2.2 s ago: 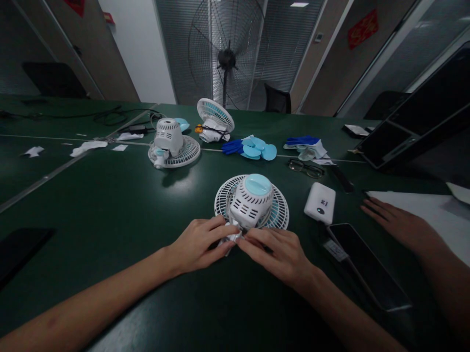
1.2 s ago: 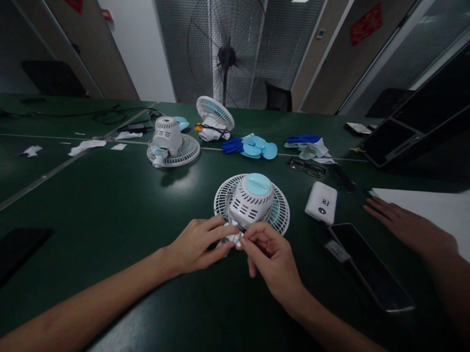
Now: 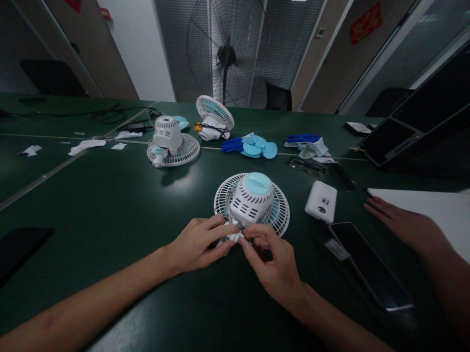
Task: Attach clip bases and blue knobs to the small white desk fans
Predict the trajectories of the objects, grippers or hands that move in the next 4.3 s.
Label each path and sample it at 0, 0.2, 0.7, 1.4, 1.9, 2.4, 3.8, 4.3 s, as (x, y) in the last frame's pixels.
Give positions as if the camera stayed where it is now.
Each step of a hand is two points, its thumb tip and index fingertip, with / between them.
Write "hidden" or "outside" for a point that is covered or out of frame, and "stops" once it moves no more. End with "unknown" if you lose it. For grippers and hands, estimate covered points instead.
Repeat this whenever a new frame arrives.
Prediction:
right hand: (245, 242)/(244, 236) (246, 244)/(242, 236) (247, 246)/(238, 234) (245, 245)/(238, 232) (245, 243)/(239, 230) (243, 242)/(244, 233) (247, 245)/(243, 227) (250, 248)/(235, 233)

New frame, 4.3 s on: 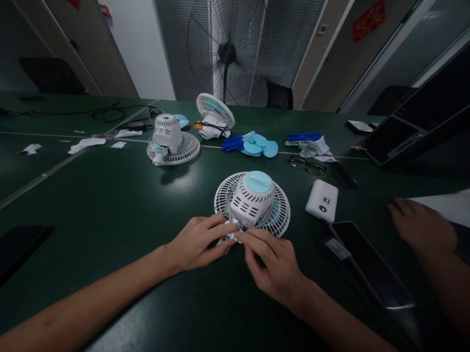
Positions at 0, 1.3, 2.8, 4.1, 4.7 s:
right hand: (250, 248)/(235, 232) (248, 242)/(241, 228) (246, 242)/(243, 236) (239, 243)/(241, 246) (242, 239)/(244, 248)

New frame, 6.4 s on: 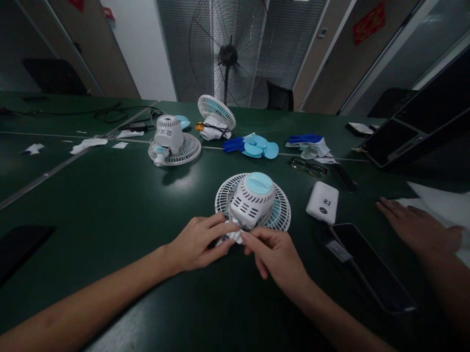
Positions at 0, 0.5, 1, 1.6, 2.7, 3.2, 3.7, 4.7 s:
white desk fan with blue cap: (253, 204) (253, 204) (253, 204) (253, 204) hidden (85, 166) stops
right hand: (242, 235)/(245, 256) (246, 245)/(243, 242) (247, 245)/(243, 236) (243, 232)/(239, 249) (258, 226)/(254, 238) (258, 228)/(253, 239) stops

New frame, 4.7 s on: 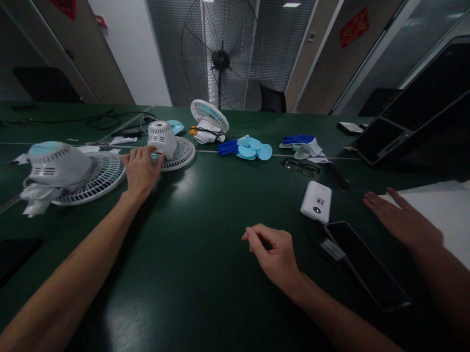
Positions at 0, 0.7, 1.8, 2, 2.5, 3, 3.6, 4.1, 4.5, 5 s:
white desk fan without cap: (168, 147) (168, 146) (173, 158) (192, 169) (230, 209) stops
white plastic clip base: hidden hidden (150, 184) (154, 187) (154, 187) (173, 199) (191, 271) (207, 254) (212, 251) (215, 254)
blue knob screw: (154, 155) hidden (206, 199) (206, 199) (216, 236) (231, 288) (236, 249) (232, 249) (226, 244) (221, 245)
left hand: (162, 158)/(156, 150) (159, 157)/(156, 148) (178, 169)/(185, 161) (191, 186)/(200, 180) (180, 200)/(189, 189) (182, 206)/(183, 180) (198, 274)/(199, 250) (218, 261)/(204, 241) (210, 259)/(205, 237) (213, 257)/(214, 245)
right hand: (247, 231)/(245, 243) (247, 231)/(245, 244) (245, 227)/(241, 213) (241, 231)/(237, 211) (225, 281)/(216, 272) (223, 286)/(223, 276) (233, 252)/(234, 243) (229, 254)/(230, 244) (236, 256)/(230, 245) (235, 252)/(226, 242)

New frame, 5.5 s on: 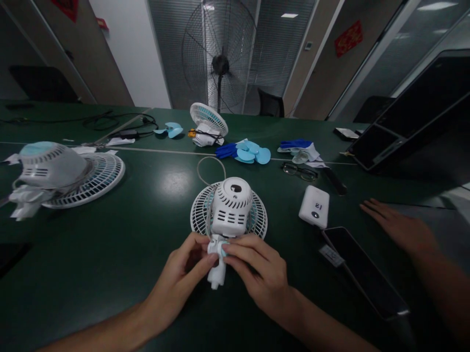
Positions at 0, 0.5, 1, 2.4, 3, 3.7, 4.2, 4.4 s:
blue knob screw: (223, 251) (224, 251) (225, 247) (224, 253) (223, 258) (214, 261) stops
left hand: (215, 257)/(214, 251) (218, 259)/(228, 242) (220, 264)/(228, 245) (220, 266)/(229, 247) stops
right hand: (232, 261)/(223, 252) (232, 258)/(226, 248) (239, 258)/(230, 250) (238, 260)/(230, 253) (242, 256)/(231, 252) (241, 260)/(228, 253) (241, 263)/(228, 258) (234, 259)/(230, 253)

